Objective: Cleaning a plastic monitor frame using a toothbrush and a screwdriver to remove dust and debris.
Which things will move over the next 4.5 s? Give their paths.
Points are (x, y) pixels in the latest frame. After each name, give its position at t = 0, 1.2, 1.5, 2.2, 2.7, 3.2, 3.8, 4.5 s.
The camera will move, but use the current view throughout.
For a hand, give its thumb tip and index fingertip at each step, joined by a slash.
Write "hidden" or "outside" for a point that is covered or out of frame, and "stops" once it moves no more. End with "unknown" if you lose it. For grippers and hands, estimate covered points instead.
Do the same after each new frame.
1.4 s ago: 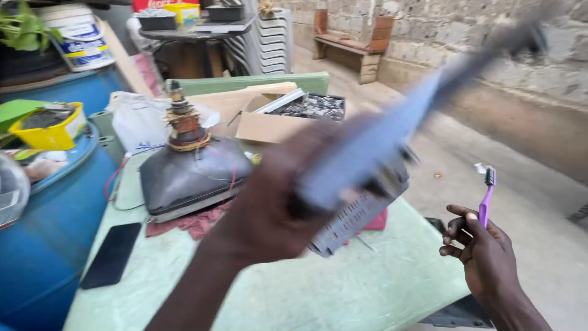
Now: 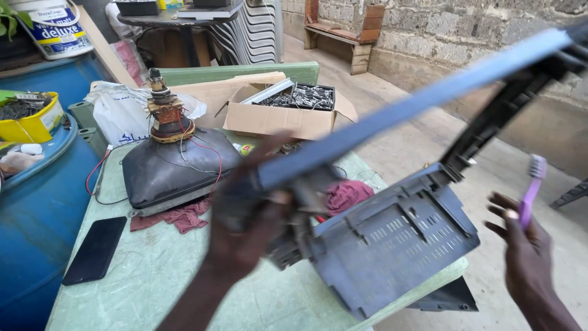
black plastic monitor frame: (377, 210) (171, 294) (145, 292) (161, 285) (162, 280) (165, 280) (161, 287) (160, 289)
purple toothbrush: (528, 198) (318, 253) (314, 290) (295, 277) (261, 249) (273, 259) (301, 263) (272, 236)
left hand: (291, 198)/(288, 143) outside outside/(185, 327) (230, 242)/(210, 234) (226, 242)/(213, 228) (229, 242)/(218, 229) (229, 245)/(217, 235) (229, 247)/(215, 235)
right hand: (505, 213)/(491, 199) (316, 271)/(312, 273) (334, 302)/(328, 300) (311, 293)/(299, 276) (281, 272)/(267, 255) (295, 286)/(281, 266) (321, 287)/(308, 270) (288, 251)/(275, 234)

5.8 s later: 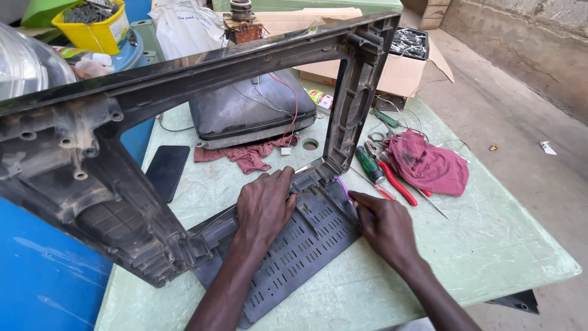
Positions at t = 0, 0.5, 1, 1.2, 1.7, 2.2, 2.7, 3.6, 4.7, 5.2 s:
purple toothbrush: (349, 196) (355, 194) (383, 180) (369, 162) (372, 162) (370, 168) (357, 177) (360, 176) (341, 180) (344, 188)
right hand: (354, 209)/(344, 199) (364, 201)/(352, 194) (395, 193)/(383, 181) (377, 180)/(369, 164) (377, 179)/(367, 165) (379, 185)/(372, 167) (371, 188)/(370, 185) (367, 183)/(366, 178) (355, 199)/(352, 192) (356, 195)/(351, 198)

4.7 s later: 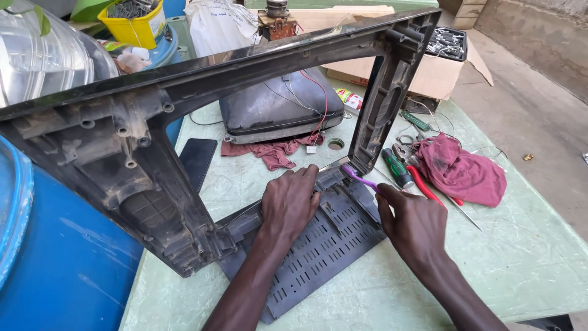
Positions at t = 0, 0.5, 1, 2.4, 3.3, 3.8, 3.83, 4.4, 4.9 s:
purple toothbrush: (370, 184) (373, 192) (373, 190) (366, 206) (347, 210) (349, 219) (353, 222) (364, 214) (353, 205)
right hand: (384, 204)/(381, 197) (386, 200)/(380, 203) (382, 202)/(378, 199) (381, 217)/(382, 219) (359, 222)/(364, 230) (363, 236)/(360, 236) (368, 238)/(364, 238) (375, 234)/(374, 232) (363, 223)/(365, 221)

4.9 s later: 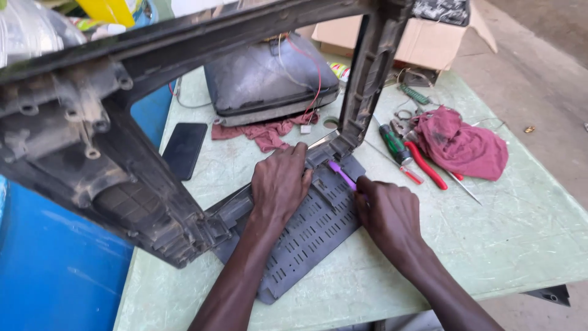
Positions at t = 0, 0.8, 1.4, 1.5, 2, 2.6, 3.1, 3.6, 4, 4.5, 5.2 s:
purple toothbrush: (351, 184) (344, 202) (352, 210) (343, 202) (381, 212) (363, 195) (385, 224) (410, 224) (405, 216) (420, 224) (396, 209)
right hand: (362, 202)/(364, 200) (360, 218)/(351, 208) (370, 228)/(358, 217) (362, 223)/(351, 210) (398, 233)/(384, 217) (380, 216)/(368, 205) (409, 271)/(387, 248) (430, 252)/(414, 230) (429, 230)/(412, 217) (443, 237)/(428, 224) (422, 221)/(408, 206)

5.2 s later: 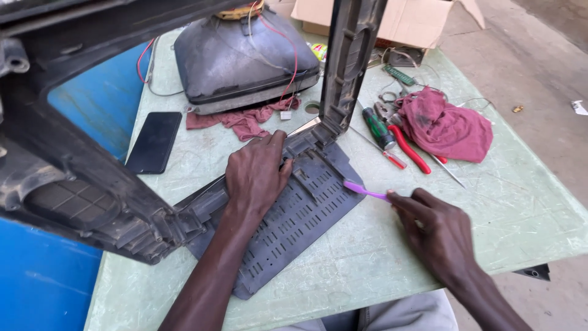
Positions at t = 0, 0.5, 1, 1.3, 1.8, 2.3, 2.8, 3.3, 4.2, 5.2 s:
black plastic monitor frame: (211, 195) (213, 193) (213, 195) (214, 195) (215, 195) (218, 193) (217, 197) (215, 197) (228, 187) (242, 177)
purple toothbrush: (378, 196) (401, 196) (383, 199) (361, 179) (340, 166) (315, 169) (335, 157) (361, 169) (390, 130) (399, 107)
left hand: (293, 158)/(279, 146) (294, 158)/(279, 147) (293, 159)/(280, 148) (293, 160)/(280, 146) (294, 165)/(280, 146) (291, 164)/(280, 146) (292, 165)/(280, 148) (297, 164)/(279, 148) (346, 139)/(327, 96) (361, 81)/(364, 97)
right hand: (403, 208)/(390, 193) (420, 210)/(407, 194) (402, 213)/(386, 197) (380, 193)/(370, 181) (356, 185)/(343, 165) (331, 181)/(316, 171) (348, 176)/(337, 159) (370, 183)/(364, 162) (398, 149)/(393, 159) (403, 128)/(397, 130)

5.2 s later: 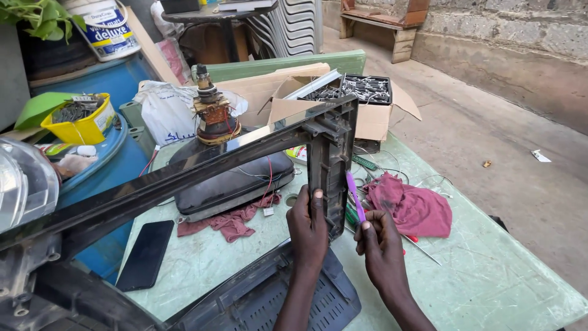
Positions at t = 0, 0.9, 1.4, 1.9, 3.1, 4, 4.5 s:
black plastic monitor frame: (225, 292) (223, 296) (221, 295) (222, 296) (215, 300) stops
purple toothbrush: (358, 205) (351, 206) (356, 183) (362, 192) (354, 237) (351, 239) (373, 242)
right hand: (366, 222)/(361, 224) (355, 218)/(351, 223) (361, 202)/(359, 202) (369, 209)/(367, 203) (375, 254)/(365, 236) (371, 254)/(358, 242) (385, 254)/(384, 251)

